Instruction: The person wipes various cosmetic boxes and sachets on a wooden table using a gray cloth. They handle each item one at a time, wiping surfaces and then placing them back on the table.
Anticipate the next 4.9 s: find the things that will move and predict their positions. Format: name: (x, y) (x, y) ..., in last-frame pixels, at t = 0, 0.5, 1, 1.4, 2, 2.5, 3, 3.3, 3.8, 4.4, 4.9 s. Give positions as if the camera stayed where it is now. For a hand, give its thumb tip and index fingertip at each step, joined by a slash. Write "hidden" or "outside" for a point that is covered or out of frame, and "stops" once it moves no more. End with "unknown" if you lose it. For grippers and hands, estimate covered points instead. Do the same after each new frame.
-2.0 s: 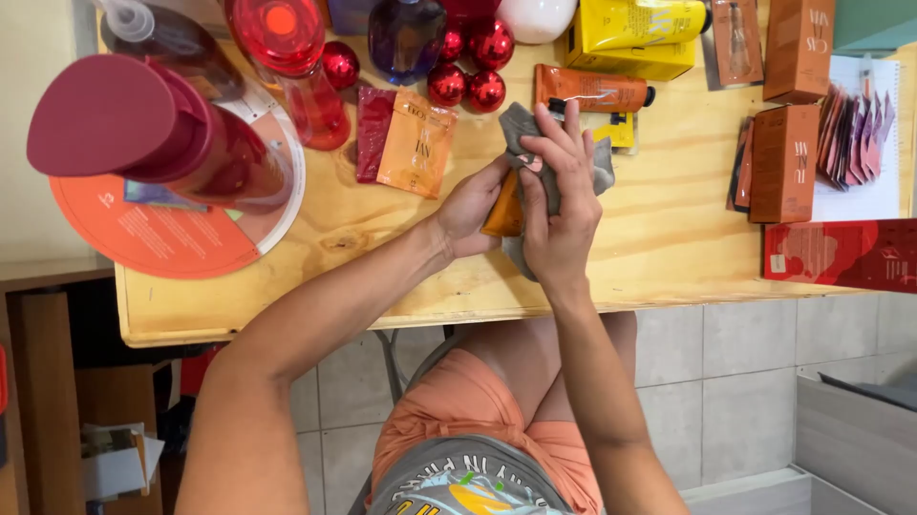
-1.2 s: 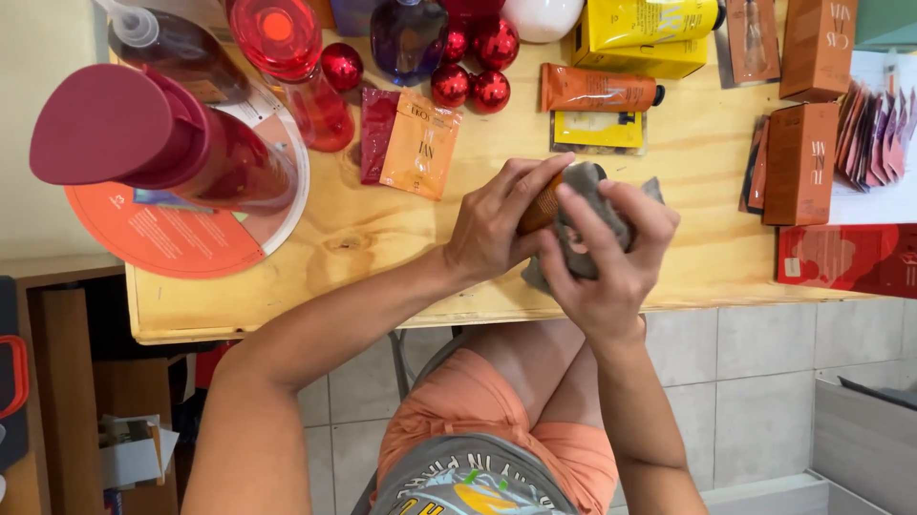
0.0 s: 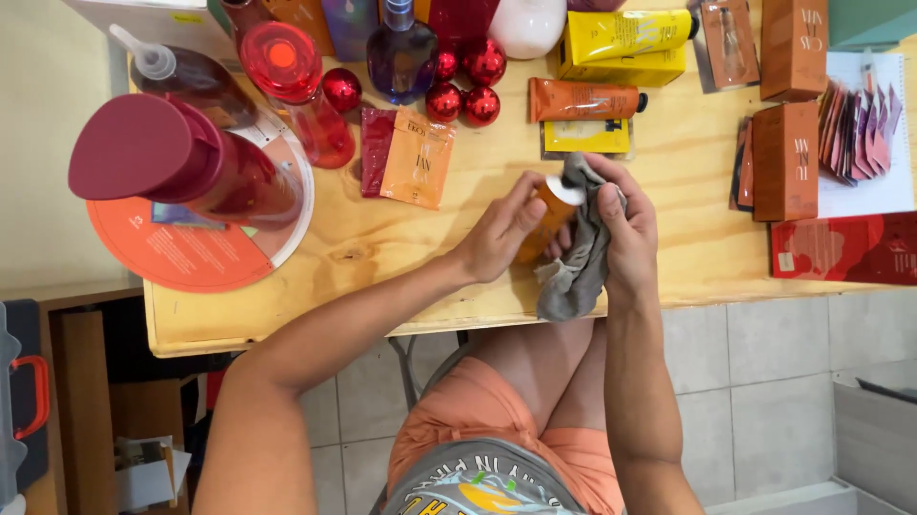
gray cloth: (577, 250) (541, 238) (509, 259) (589, 194) (585, 224) (571, 248) (581, 244) (583, 241) (586, 241) (641, 256) (554, 238)
orange cream tube with black cap: (546, 217) (522, 210) (493, 179) (551, 214) (705, 116) (580, 134) (585, 142) stops
orange Castanha box: (792, 47) (792, 47) (792, 47) (792, 47) (792, 47) (792, 47) (788, 39) (863, 10) (522, 187) (512, 171) (513, 171)
left hand: (551, 212)/(576, 198) (510, 170)/(540, 174) (479, 143)/(516, 164) (526, 255)/(537, 197) (581, 268)/(593, 186) (550, 271)/(579, 238) (578, 281)/(595, 221) (576, 260)/(592, 209) (499, 155)/(500, 111) (486, 137)/(495, 109) (492, 147)/(497, 119)
right hand: (599, 187)/(581, 159) (535, 232)/(572, 181) (477, 290)/(476, 267) (557, 275)/(563, 195) (727, 139)/(755, 127) (581, 144)/(616, 113) (773, 71)/(840, 65) (869, 49)/outside (583, 258)/(595, 216) (622, 279)/(675, 239) (540, 243)/(555, 221)

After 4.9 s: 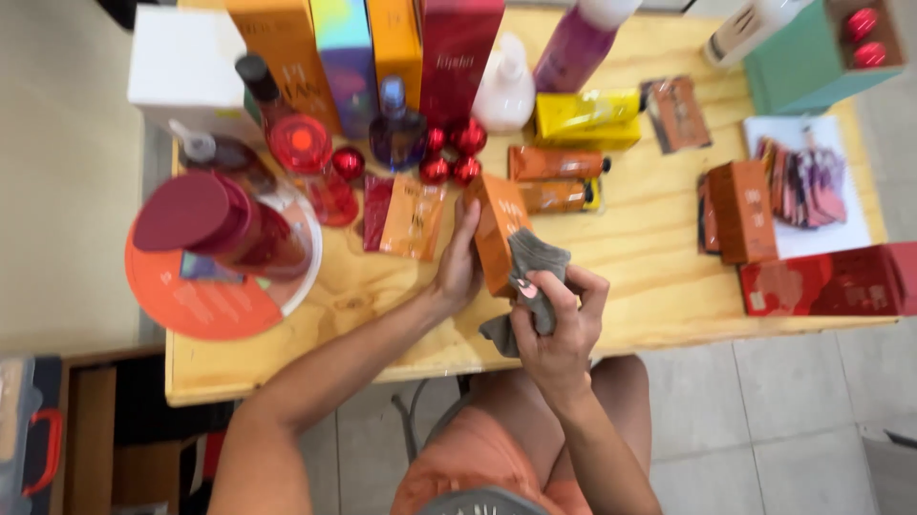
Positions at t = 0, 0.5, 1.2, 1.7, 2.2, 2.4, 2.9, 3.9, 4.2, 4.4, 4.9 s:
gray cloth: (533, 283) (568, 256) (503, 329) (658, 281) (557, 321) (614, 338) (628, 253) (559, 288) (542, 288) stops
orange Castanha box: (500, 229) (508, 294) (528, 299) (532, 251) (525, 235) (533, 213) (582, 270) (673, 203) (643, 197) stops
left hand: (480, 208)/(484, 186) (521, 254)/(535, 225) (544, 268)/(572, 259) (534, 278)/(522, 224) (539, 262)/(529, 228) (538, 258)/(535, 254) (539, 300)/(556, 297) (562, 322)/(583, 273) (538, 314)/(554, 281) (562, 326)/(558, 281) (560, 324)/(558, 281)
right hand: (523, 290)/(533, 269) (564, 243)/(567, 222) (512, 377)/(477, 361) (676, 276)/(682, 255) (550, 323)/(552, 291) (611, 339)/(625, 301) (630, 222)/(634, 187) (696, 204)/(695, 182) (657, 185)/(652, 180) (698, 147)/(700, 134) (647, 152)/(698, 125)

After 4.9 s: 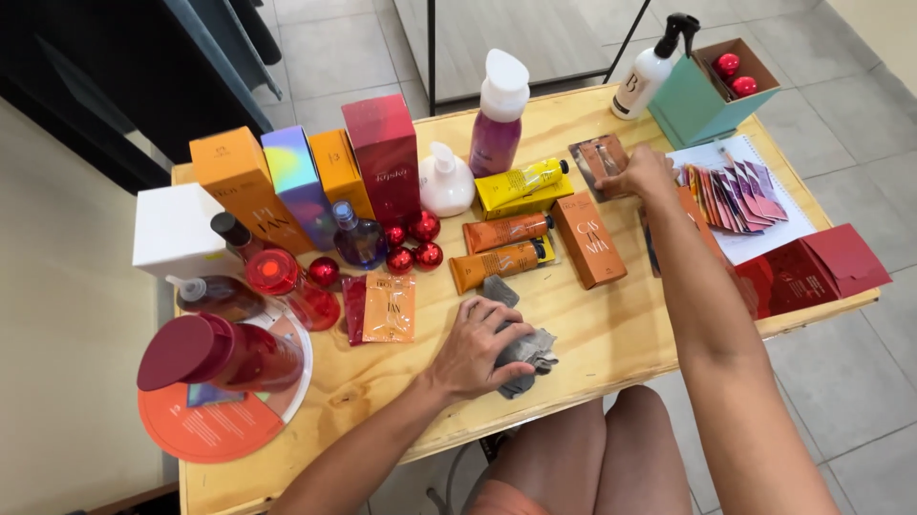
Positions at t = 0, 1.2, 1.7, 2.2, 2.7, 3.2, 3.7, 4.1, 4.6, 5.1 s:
gray cloth: (519, 343) (521, 341) (503, 297) (500, 306) (512, 295) (538, 337) (574, 330) stops
Castanha sample sachet: (600, 164) (461, 309) (479, 331) (472, 328) (473, 323) (453, 302) (480, 310) (609, 147) (582, 180) (582, 180)
dark orange Tukumã box: (696, 229) (696, 229) (696, 229) (696, 229) (696, 229) (696, 229) (696, 229) (696, 229) (696, 229) (658, 195)
left hand: (537, 373)/(530, 332) (416, 272)/(490, 267) (458, 287)/(517, 292) (462, 293)/(515, 303) (458, 291)/(511, 296) (412, 271)/(485, 258) (428, 281)/(506, 279) (496, 340)/(516, 330) (493, 334)/(512, 328) (490, 331)/(490, 294)
right hand: (591, 197)/(629, 164) (520, 374)/(524, 342) (517, 332)/(519, 313) (519, 329)/(499, 319) (534, 328)/(505, 306) (557, 350)/(552, 363) (518, 347)/(525, 345) (641, 152)/(638, 161) (620, 168)/(641, 160) (648, 205)/(686, 189)

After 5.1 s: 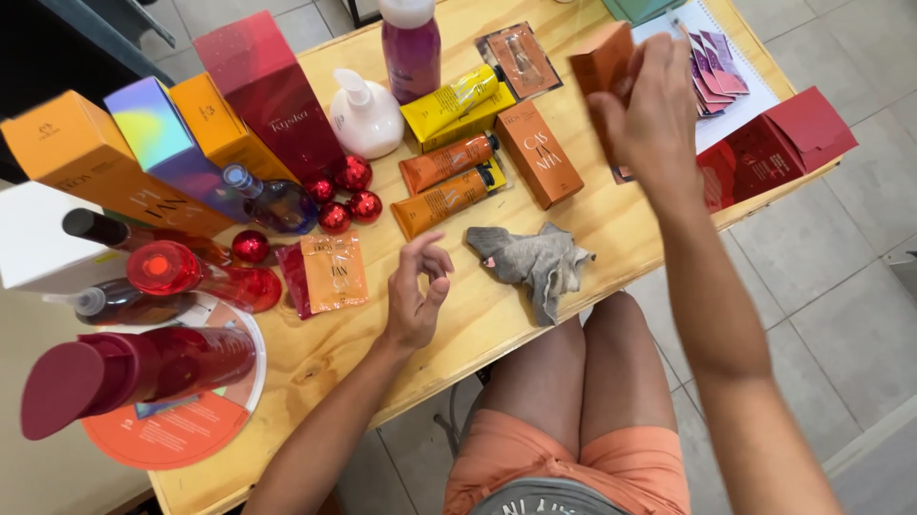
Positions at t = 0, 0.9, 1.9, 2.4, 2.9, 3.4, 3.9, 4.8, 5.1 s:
gray cloth: (533, 263) (517, 272) (494, 310) (577, 271) (516, 254) (499, 263) (514, 258) (484, 238) (480, 297)
dark orange Tukumã box: (608, 86) (431, 276) (445, 280) (412, 266) (424, 260) (422, 263) (423, 261) (431, 275) (394, 246)
left hand: (442, 279)/(439, 237) (410, 261)/(404, 209) (475, 306)/(463, 256) (416, 264)/(386, 220) (385, 232)/(400, 222) (402, 232)/(403, 210) (402, 222)/(448, 216) (427, 248)/(436, 215) (367, 231)/(400, 211)
right hand: (598, 100)/(638, 73) (520, 283)/(509, 261) (518, 307)/(485, 298) (594, 271)/(604, 244) (526, 250)/(512, 237) (444, 317)/(444, 283) (523, 262)/(522, 238) (489, 240)/(492, 199) (487, 298)/(477, 268)

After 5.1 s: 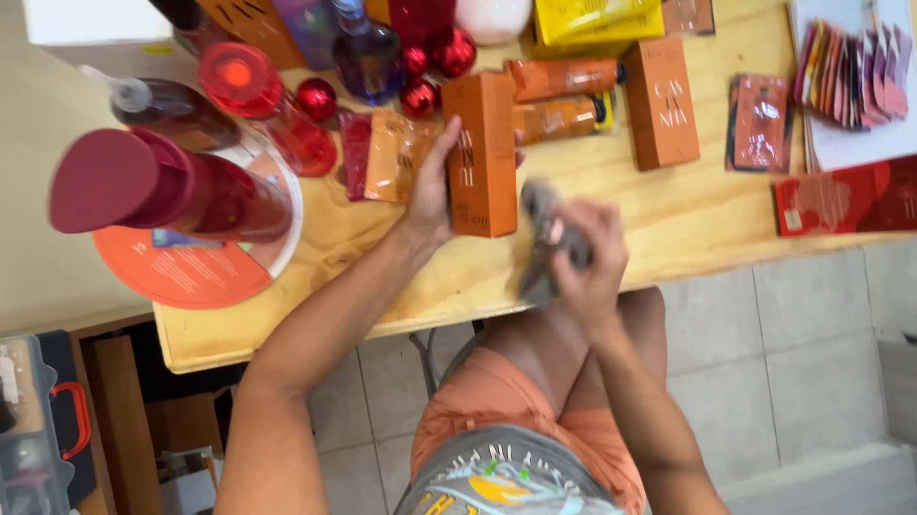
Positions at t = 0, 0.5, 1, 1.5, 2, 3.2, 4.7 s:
gray cloth: (549, 240) (548, 231) (551, 226) (552, 225) (562, 213) (523, 181) (611, 222)
dark orange Tukumã box: (481, 153) (740, 8) outside stops
Tukumã sample sachet: (759, 123) (759, 123) (759, 123) (758, 118) (681, 123) (551, 152) outside
left hand: (454, 126)/(494, 117) (532, 196)/(540, 150) (555, 218)/(558, 198) (558, 213)/(562, 196) (547, 228)/(565, 150) (477, 150)/(536, 147) (534, 217)/(564, 181)
right hand: (555, 244)/(559, 208) (748, 51)/(769, 31) outside (703, 115)/(769, 111) (657, 180)/(662, 180) (515, 211)/(494, 202) (798, 13)/(790, 12)

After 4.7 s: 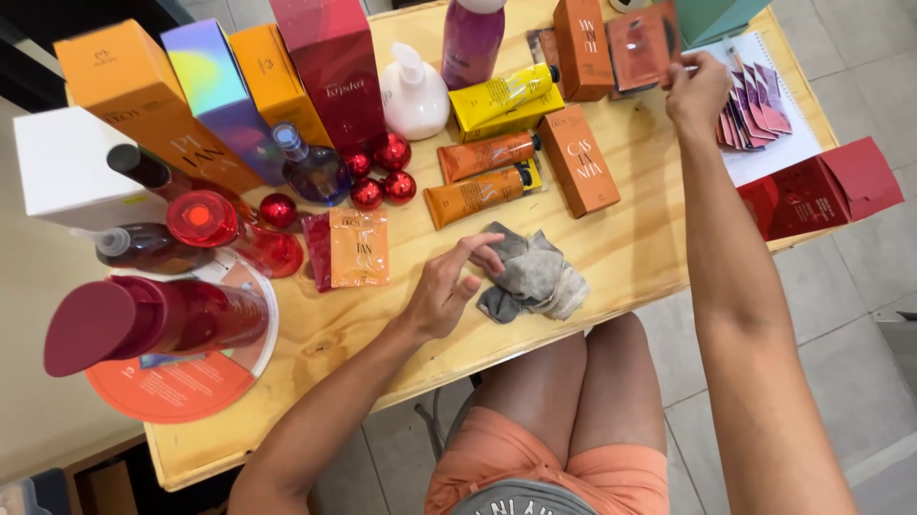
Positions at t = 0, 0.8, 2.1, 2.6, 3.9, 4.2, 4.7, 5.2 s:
gray cloth: (530, 275) (530, 275) (530, 275) (643, 298) (549, 301) (521, 315) (530, 323) (561, 254)
tall red box with open flap: (811, 195) (811, 195) (459, 346) (504, 273) (506, 261) (486, 237) (467, 228) (601, 366)
left hand: (473, 280)/(501, 241) (470, 265)/(496, 231) (449, 383)/(400, 296) (549, 310)/(454, 263) (516, 333)/(465, 247) (458, 252)/(458, 212) (431, 278)/(491, 234) (596, 468)/(551, 288)
right hand: (677, 65)/(671, 66) (673, 48)/(711, 35) (527, 258)/(530, 192) (659, 269)/(657, 250) (543, 309)/(560, 273) (504, 322)/(531, 293) (528, 374)/(512, 324) (604, 286)/(582, 228)

